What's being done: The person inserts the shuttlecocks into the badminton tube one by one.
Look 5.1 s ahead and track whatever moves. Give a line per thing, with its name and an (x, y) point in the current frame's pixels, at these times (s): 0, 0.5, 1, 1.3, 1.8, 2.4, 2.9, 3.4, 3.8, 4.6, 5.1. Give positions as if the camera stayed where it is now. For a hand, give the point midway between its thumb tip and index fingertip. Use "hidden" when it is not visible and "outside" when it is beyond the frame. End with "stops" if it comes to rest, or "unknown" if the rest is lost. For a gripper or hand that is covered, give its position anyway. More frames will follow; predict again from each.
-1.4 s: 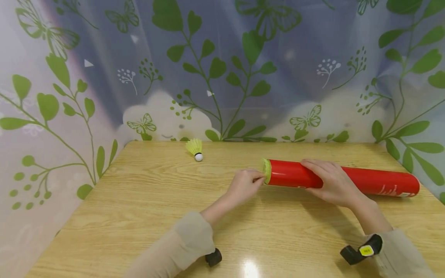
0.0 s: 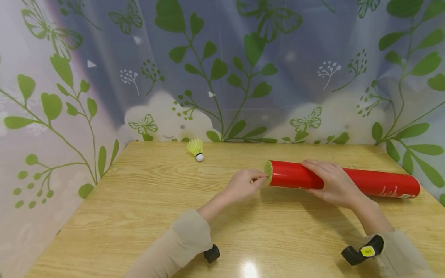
yellow shuttlecock: (196, 150) (196, 150) (196, 150) (196, 150) (197, 149) (197, 150) (201, 153) (202, 149) (208, 154) (238, 163) (255, 163)
left hand: (265, 176) (236, 165) (203, 152) (193, 147) (190, 143) (193, 145) (197, 150) (198, 149) (204, 153) (230, 163) (245, 166)

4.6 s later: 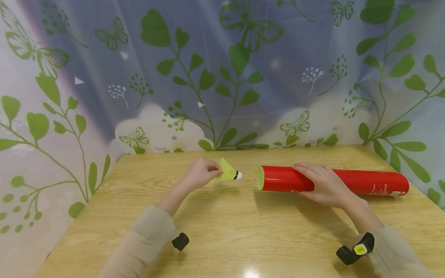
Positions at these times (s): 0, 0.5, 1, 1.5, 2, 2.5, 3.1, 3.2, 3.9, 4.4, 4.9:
yellow shuttlecock: (229, 171) (246, 170) (255, 172) (258, 174) (260, 172) (261, 171) (261, 170) (261, 170) hidden hidden hidden
left hand: (222, 171) (237, 174) (246, 175) (253, 176) (257, 175) (262, 175) (263, 178) (263, 178) (254, 175) (232, 171) (208, 171)

